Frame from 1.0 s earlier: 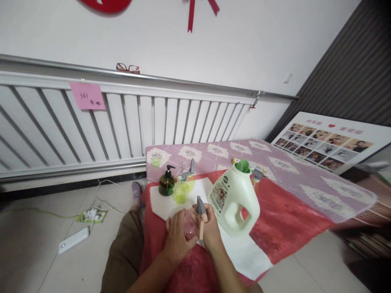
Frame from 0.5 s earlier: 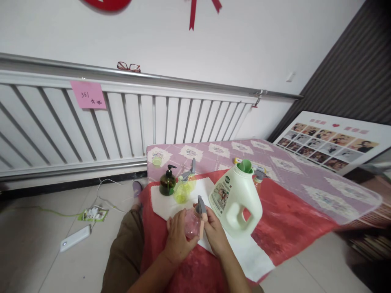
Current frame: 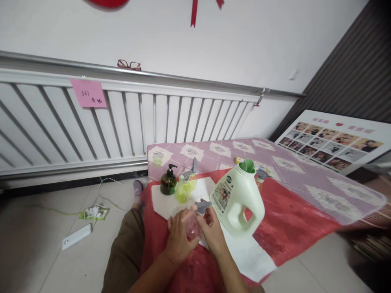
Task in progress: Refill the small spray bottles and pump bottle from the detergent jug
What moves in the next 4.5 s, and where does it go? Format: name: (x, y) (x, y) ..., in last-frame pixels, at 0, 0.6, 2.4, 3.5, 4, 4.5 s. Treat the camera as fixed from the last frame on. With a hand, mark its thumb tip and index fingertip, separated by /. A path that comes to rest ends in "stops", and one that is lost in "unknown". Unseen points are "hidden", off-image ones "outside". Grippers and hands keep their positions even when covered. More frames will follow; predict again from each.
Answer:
pink spray bottle: (192, 225) (193, 224) (233, 255) (274, 206) (271, 202) (271, 203)
left hand: (193, 234)/(187, 212) (193, 234)/(190, 211) (197, 247)/(196, 229) unknown
right hand: (197, 212)/(198, 204) (196, 213)/(198, 205) (230, 268)/(242, 237) (269, 211)/(281, 199) (267, 207)/(277, 195) (296, 207)/(317, 205)

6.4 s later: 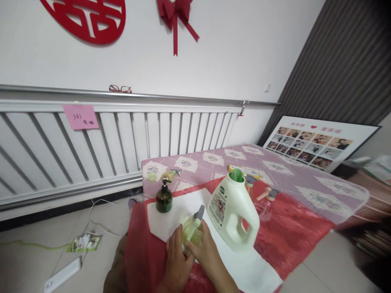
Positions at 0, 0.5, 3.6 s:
grey and pale green spray head: (198, 216) (198, 220) (159, 225)
left hand: (187, 247)/(181, 227) (178, 239)/(172, 225) (194, 253)/(186, 228)
right hand: (190, 243)/(197, 217) (213, 238)/(213, 231) (161, 220)/(163, 215)

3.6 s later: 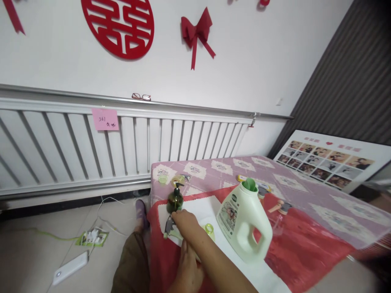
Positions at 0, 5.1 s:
ribbed yellow-green spray bottle: (206, 236) (202, 244)
left hand: (205, 258)/(196, 233) (194, 263)/(187, 238)

